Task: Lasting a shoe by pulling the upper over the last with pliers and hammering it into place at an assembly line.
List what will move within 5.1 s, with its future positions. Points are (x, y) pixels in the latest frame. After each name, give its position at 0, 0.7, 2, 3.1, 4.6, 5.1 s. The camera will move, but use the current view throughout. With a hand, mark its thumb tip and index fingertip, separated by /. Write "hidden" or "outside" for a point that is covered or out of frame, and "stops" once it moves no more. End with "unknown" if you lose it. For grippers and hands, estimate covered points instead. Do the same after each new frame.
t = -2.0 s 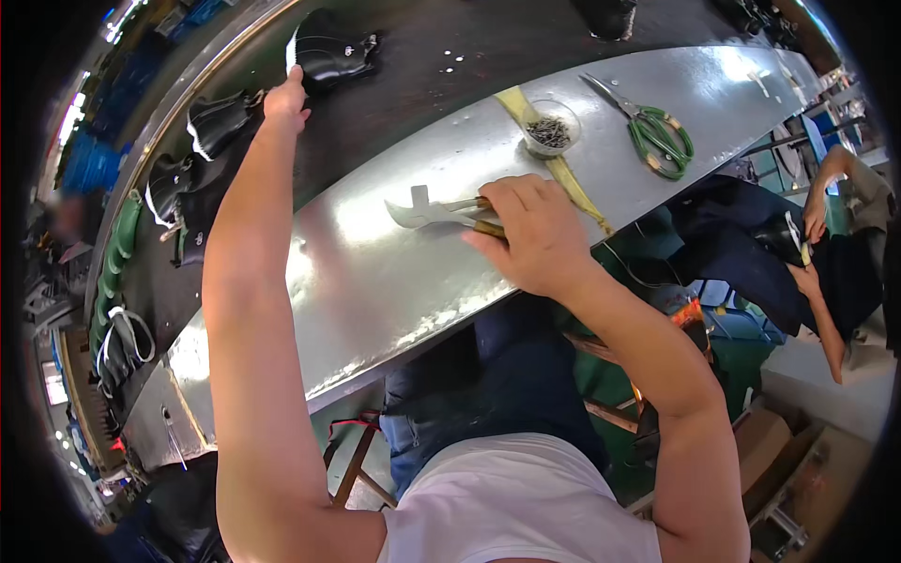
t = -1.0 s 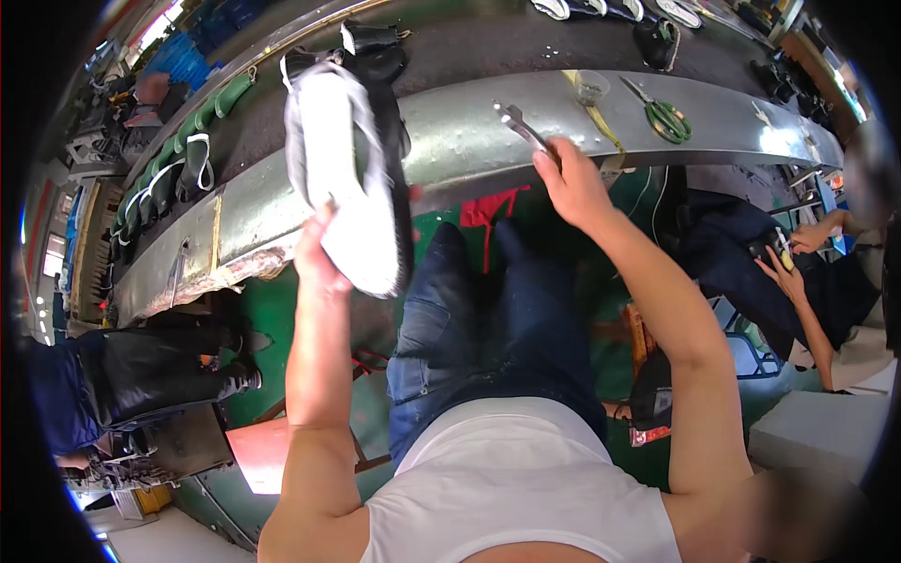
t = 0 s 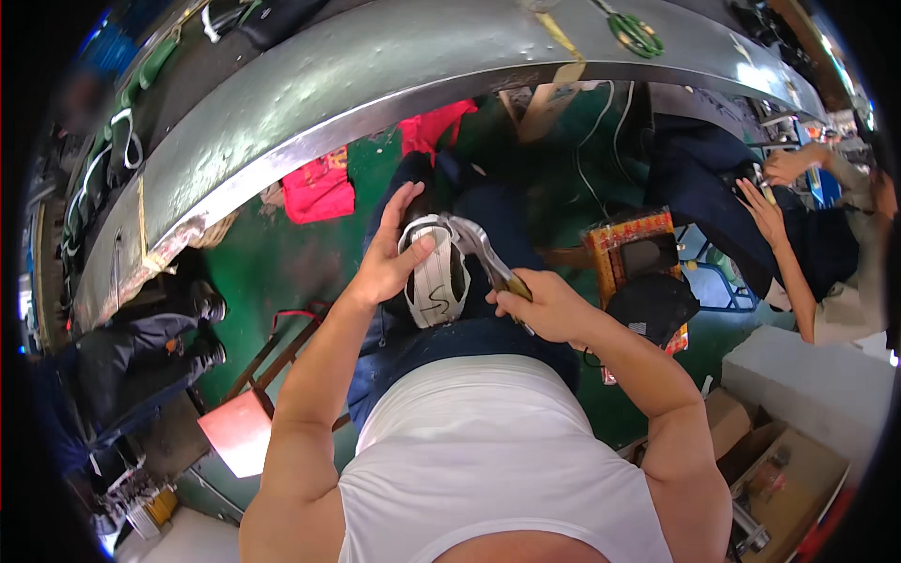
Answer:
metal lasting pliers with yellowish handles: (493, 263) (454, 269) (470, 284) (514, 237) (488, 251) (492, 270)
black ankle boot on a green last: (434, 267) (422, 271) (424, 272) (462, 257) (473, 254) (475, 250)
left hand: (430, 240)/(407, 183) (406, 244)/(398, 207) (413, 262)/(396, 226) (460, 307)/(433, 242) (451, 236)/(442, 216) (451, 269)/(449, 264)
right hand: (500, 300)/(496, 294) (463, 296)/(451, 297) (488, 304)/(472, 279) (504, 273)/(509, 255) (499, 276)/(503, 273) (522, 294)/(519, 269)

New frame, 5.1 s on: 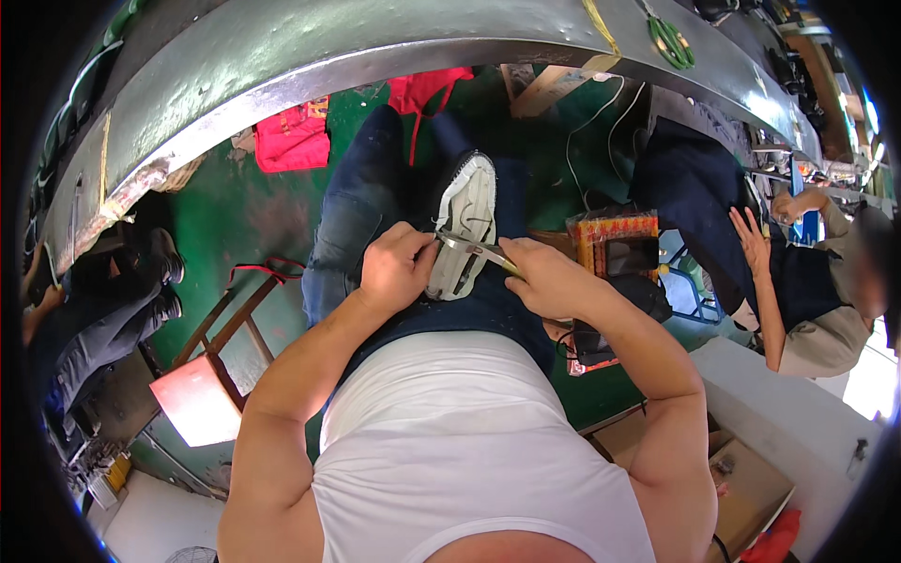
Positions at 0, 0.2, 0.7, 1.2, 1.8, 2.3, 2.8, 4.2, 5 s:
metal lasting pliers with yellowish handles: (479, 249) (485, 241) (473, 233) (487, 208) (492, 225) (465, 169) (471, 210) (528, 231) (476, 237)
black ankle boot on a green last: (462, 225) (468, 225) (453, 218) (461, 221) (461, 219) (464, 222) (458, 221) (437, 215) (447, 218)
left hand: (433, 243)/(432, 237) (443, 255)/(442, 249) (435, 212)/(432, 189) (456, 221)/(425, 175) (449, 220)/(452, 179) (452, 217)/(459, 181) (452, 220)/(411, 180) (434, 268)/(395, 212) (462, 267)/(405, 213)
right hand: (506, 279)/(505, 252) (511, 278)/(524, 268) (480, 255)/(492, 248) (504, 240)/(512, 234) (497, 244)/(487, 255) (478, 179)/(496, 203) (477, 222)/(494, 224) (513, 248)/(508, 246) (513, 268)/(515, 250)

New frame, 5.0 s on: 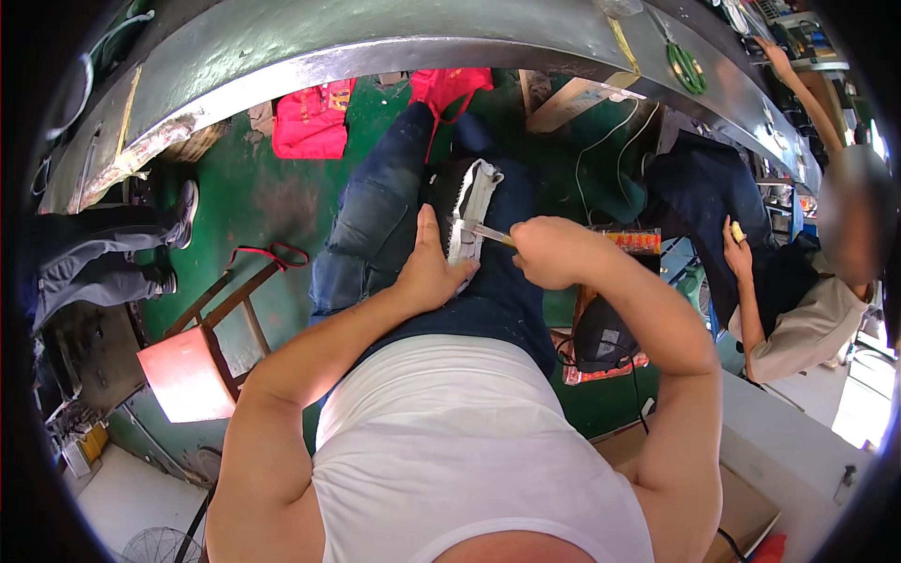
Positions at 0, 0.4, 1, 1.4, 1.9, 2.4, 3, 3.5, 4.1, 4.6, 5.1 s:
metal lasting pliers with yellowish handles: (489, 234) (475, 237) (489, 213) (490, 167) (477, 223) (537, 160) (478, 172) outside (567, 20) stops
black ankle boot on a green last: (462, 214) (455, 213) (462, 216) (456, 216) (456, 223) (481, 203) (443, 226) (450, 231) (446, 218) (457, 208) (450, 223)
left hand: (472, 263)/(421, 206) (421, 194)/(426, 197) (447, 220)/(441, 182) (455, 227)/(453, 187) (441, 238)/(417, 205) (445, 252)/(434, 170) (395, 184)/(444, 201) (404, 186)/(448, 206) (413, 175)/(444, 192) (437, 169)/(460, 186) (429, 161)/(453, 178)
right hand: (522, 266)/(525, 250) (485, 264)/(490, 249) (504, 240)/(509, 226) (496, 211)/(509, 216) (485, 238)/(500, 243) (506, 192)/(492, 201) (455, 210)/(465, 207) (538, 46)/(557, 23) (473, 159)/(440, 177) (495, 169)/(458, 183) (481, 247)/(472, 189)

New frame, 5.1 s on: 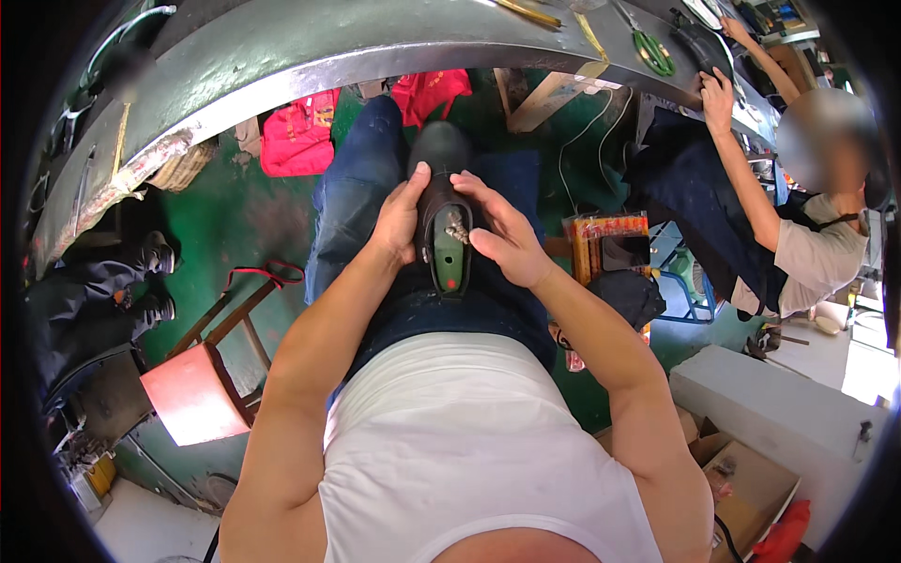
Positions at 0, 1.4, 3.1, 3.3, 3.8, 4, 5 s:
metal lasting pliers with yellowish handles: (518, 8) (518, 8) (518, 8) outside (529, 209) (509, 220) (479, 225)
black ankle boot on a green last: (443, 211) outside outside outside hidden hidden hidden
black ankle boot on a green last: hidden hidden (157, 22) (297, 147) (442, 227) (440, 225) (435, 243)
left hand: (418, 160)/(441, 177) outside unknown
right hand: (474, 235)/(460, 182) (503, 32)/(515, 7) (501, 27)/(515, 2) (492, 40)/(511, 20) (508, 234)/(501, 236) (493, 251)/(484, 254) (483, 263)/(490, 258)

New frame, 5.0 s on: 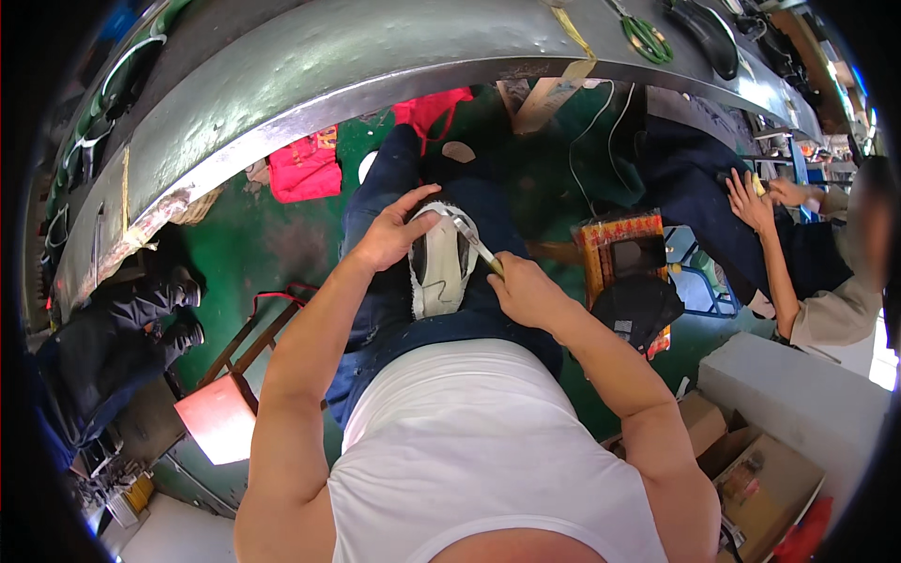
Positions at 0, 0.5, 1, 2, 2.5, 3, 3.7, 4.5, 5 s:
metal lasting pliers with yellowish handles: (476, 243) (476, 220) (472, 287) (472, 271) (486, 253) (470, 234) (515, 243) (486, 264) (496, 231)
black ankle boot on a green last: (441, 259) (443, 256) (446, 252) (449, 241) (453, 241) (455, 243) (446, 232) (456, 246) (462, 247)
left hand: (435, 215)/(440, 190) (443, 219)/(439, 194) (426, 290)/(411, 245) (417, 248)/(413, 234) (440, 269)/(436, 234) (451, 282)/(454, 242) (419, 278)/(418, 200) (431, 255)/(430, 248) (441, 258)/(436, 252)
right hand: (488, 277)/(495, 271) (477, 247)/(489, 258) (504, 307)/(500, 286) (506, 290)/(502, 269) (514, 273)/(517, 259) (484, 243)/(497, 244) (518, 259)/(511, 271) (513, 303)/(508, 293) (510, 267)/(516, 264)

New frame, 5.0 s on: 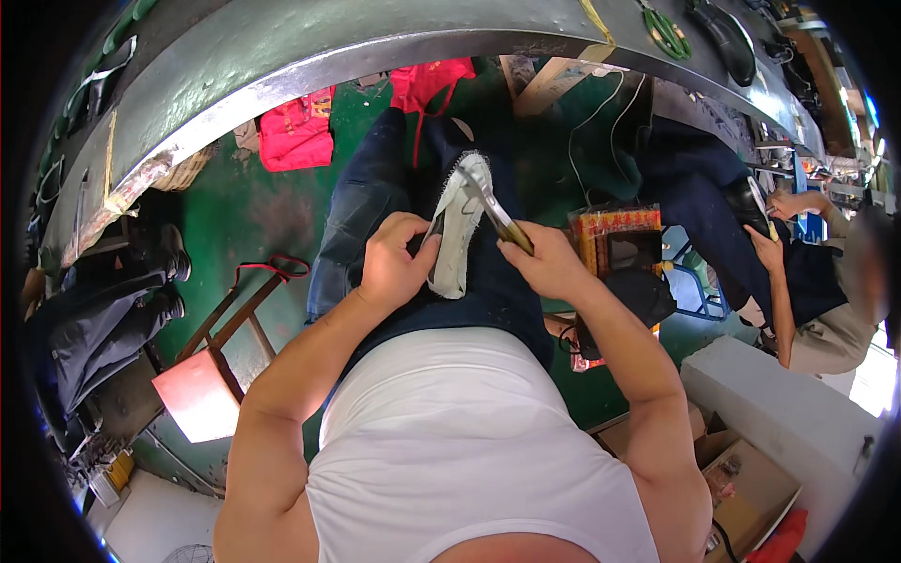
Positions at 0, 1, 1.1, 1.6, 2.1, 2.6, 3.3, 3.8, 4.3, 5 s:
metal lasting pliers with yellowish handles: (494, 211) (460, 233) (467, 236) (478, 214) (476, 205) (508, 211) (471, 173) (468, 219) (482, 225) (478, 263)
black ankle boot on a green last: (456, 225) (439, 214) (446, 212) (449, 217) (451, 215) (454, 214) (453, 220) (450, 218) (446, 214) (375, 59)
left hand: (433, 236)/(429, 229) (422, 209)/(422, 189) (436, 211)/(424, 183) (442, 215)/(420, 178) (440, 218)/(423, 173) (441, 213)/(448, 178) (448, 217)/(415, 185) (449, 257)/(423, 193) (448, 226)/(429, 184) (316, 54)/(411, 43)
right hand: (506, 250)/(512, 248) (474, 260)/(482, 253) (475, 269)/(482, 263) (484, 246)/(487, 246) (478, 230)/(489, 248) (512, 223)/(505, 237) (482, 195)/(493, 213) (479, 235)/(496, 235) (496, 253)/(504, 262) (491, 282)/(509, 269)

